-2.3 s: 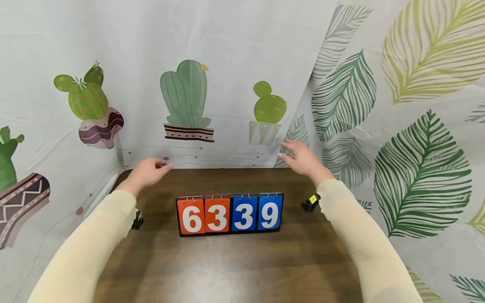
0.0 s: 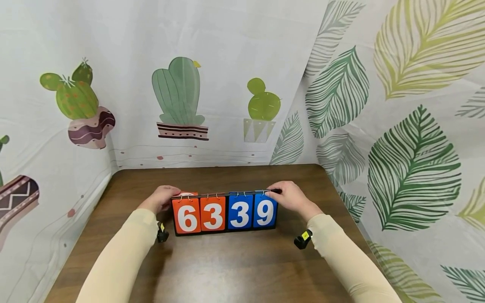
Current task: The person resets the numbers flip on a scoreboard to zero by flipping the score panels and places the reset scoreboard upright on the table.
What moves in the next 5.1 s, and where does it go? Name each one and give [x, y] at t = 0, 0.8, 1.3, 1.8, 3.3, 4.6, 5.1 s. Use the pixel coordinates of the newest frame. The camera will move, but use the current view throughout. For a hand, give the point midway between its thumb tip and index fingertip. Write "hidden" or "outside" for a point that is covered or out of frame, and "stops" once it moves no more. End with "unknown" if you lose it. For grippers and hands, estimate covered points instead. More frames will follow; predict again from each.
orange number 5 card: [187, 194] [187, 185] [187, 179] [185, 170] [185, 199] [185, 214] [188, 210]
left hand: [175, 191] [174, 176] [176, 172] [174, 162] [180, 204] [178, 228] [181, 223]

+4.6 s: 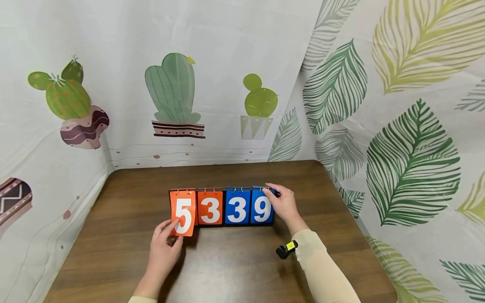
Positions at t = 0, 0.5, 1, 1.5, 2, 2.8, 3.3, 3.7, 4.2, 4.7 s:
orange number 4 card: hidden hidden hidden hidden hidden hidden hidden [185, 186] [185, 180] [185, 175]
left hand: [176, 228] [178, 223] [172, 216] [160, 191] [171, 189] [178, 191] [175, 192] [174, 183] [174, 173] [175, 167]

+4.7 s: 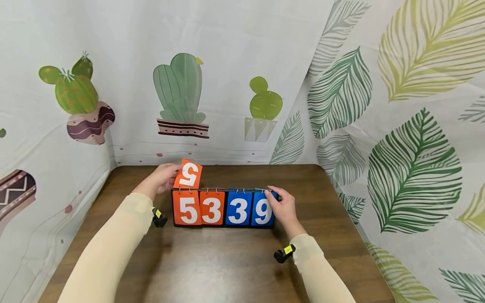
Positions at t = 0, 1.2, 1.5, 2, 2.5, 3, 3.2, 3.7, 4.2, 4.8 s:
orange number 4 card: [188, 174] [187, 168] [187, 168] [185, 172] [185, 179] [185, 188] [186, 193] [186, 204] [185, 207] [186, 209]
left hand: [178, 165] [184, 161] [185, 160] [185, 164] [182, 174] [180, 189] [181, 195] [182, 212] [181, 223] [182, 228]

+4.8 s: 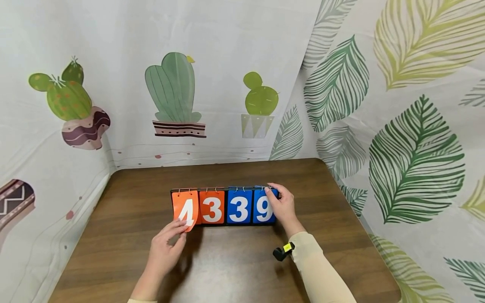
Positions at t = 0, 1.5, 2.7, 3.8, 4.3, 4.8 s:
left hand: [182, 229] [192, 226] [175, 174] [182, 187] [180, 183] [179, 179]

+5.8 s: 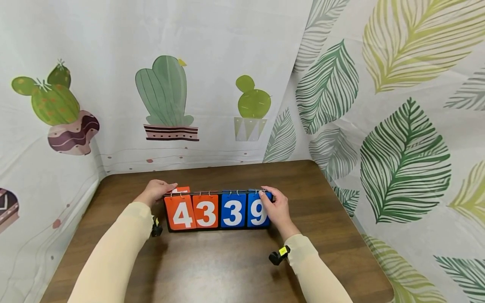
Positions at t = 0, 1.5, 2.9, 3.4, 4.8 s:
orange number 3 card: [180, 190] [179, 175] [174, 181] [176, 188] [178, 210]
left hand: [171, 188] [170, 165] [172, 175] [174, 188] [178, 227]

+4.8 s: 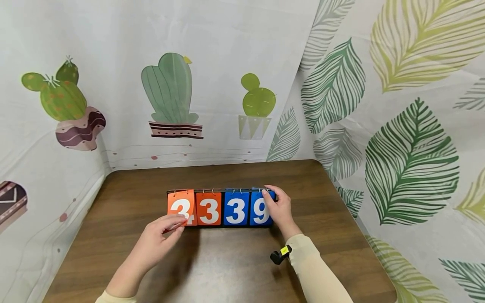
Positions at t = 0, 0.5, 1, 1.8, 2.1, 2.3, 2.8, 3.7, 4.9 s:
left hand: [181, 224] [185, 225] [189, 228] [188, 228] [190, 225] [191, 226] [190, 198] [182, 183] [180, 189]

